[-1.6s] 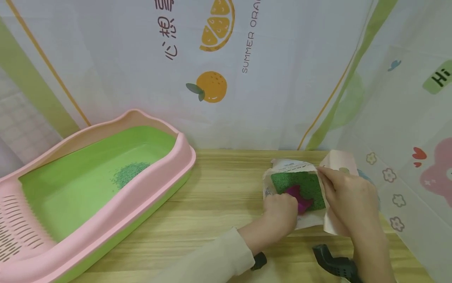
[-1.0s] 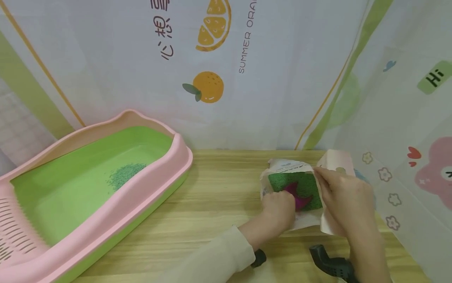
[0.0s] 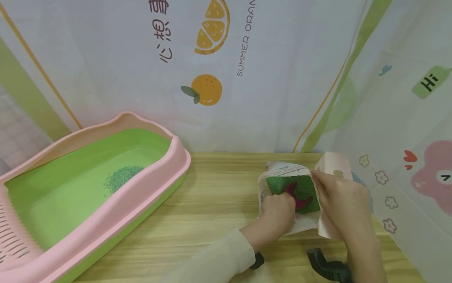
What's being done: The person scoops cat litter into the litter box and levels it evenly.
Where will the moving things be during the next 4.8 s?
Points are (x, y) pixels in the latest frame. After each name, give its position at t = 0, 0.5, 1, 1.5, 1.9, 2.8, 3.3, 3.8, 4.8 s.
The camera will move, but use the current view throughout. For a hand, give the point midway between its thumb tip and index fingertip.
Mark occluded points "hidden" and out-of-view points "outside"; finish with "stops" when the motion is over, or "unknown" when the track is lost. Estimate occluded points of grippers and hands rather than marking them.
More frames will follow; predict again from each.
purple plastic scoop: (292, 197) (291, 195) (287, 198) (284, 198) (280, 198) (275, 199) (263, 203) (237, 206) (170, 181)
left hand: (287, 215) (286, 213) (278, 203) (272, 207) (266, 208) (253, 210) (240, 215) (215, 223) (139, 207)

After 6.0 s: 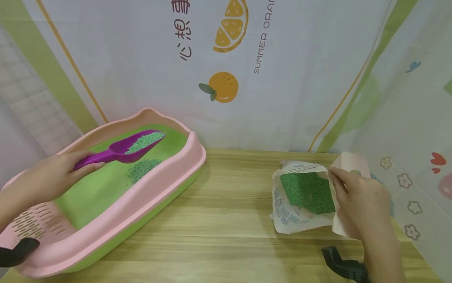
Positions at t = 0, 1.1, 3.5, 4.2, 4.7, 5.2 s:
purple plastic scoop: (124, 152) (120, 173) hidden (134, 150) (181, 170) (233, 199)
left hand: (93, 166) (96, 181) unknown

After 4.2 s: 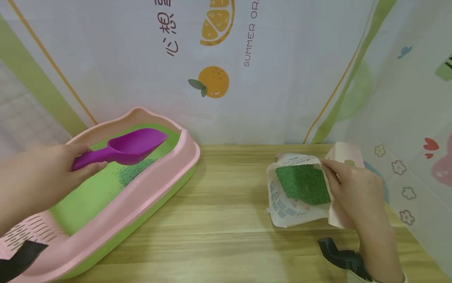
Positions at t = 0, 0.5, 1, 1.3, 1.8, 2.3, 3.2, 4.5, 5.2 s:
purple plastic scoop: (121, 150) (170, 169) (225, 196) (255, 208) (268, 212) (275, 209) (285, 197) (293, 186) (295, 183)
left hand: (90, 167) (135, 195) (198, 217) (228, 225) (252, 229) (257, 227) (276, 214) (285, 199) (284, 192)

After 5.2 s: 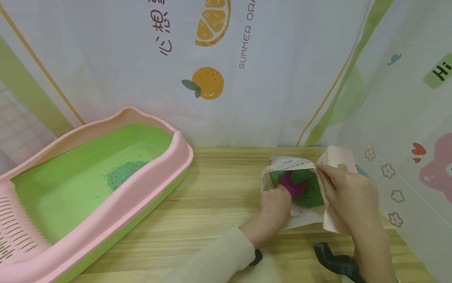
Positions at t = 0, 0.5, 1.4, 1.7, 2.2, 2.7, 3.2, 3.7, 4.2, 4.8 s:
purple plastic scoop: (289, 186) (290, 189) (276, 195) (268, 198) (251, 201) (204, 192) (131, 165) (91, 160) (97, 167) (101, 174)
left hand: (277, 195) (277, 198) (255, 213) (245, 217) (222, 224) (175, 222) (91, 203) (50, 189) (56, 188) (70, 187)

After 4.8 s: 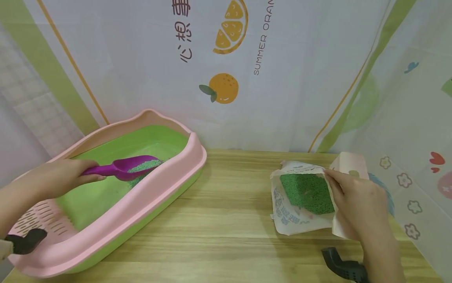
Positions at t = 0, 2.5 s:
purple plastic scoop: (124, 169) (126, 153)
left hand: (96, 179) (102, 154)

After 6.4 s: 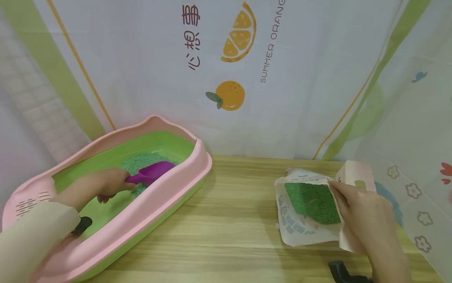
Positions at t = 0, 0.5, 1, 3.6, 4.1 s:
purple plastic scoop: (145, 176) (146, 180) (147, 184) hidden (128, 199)

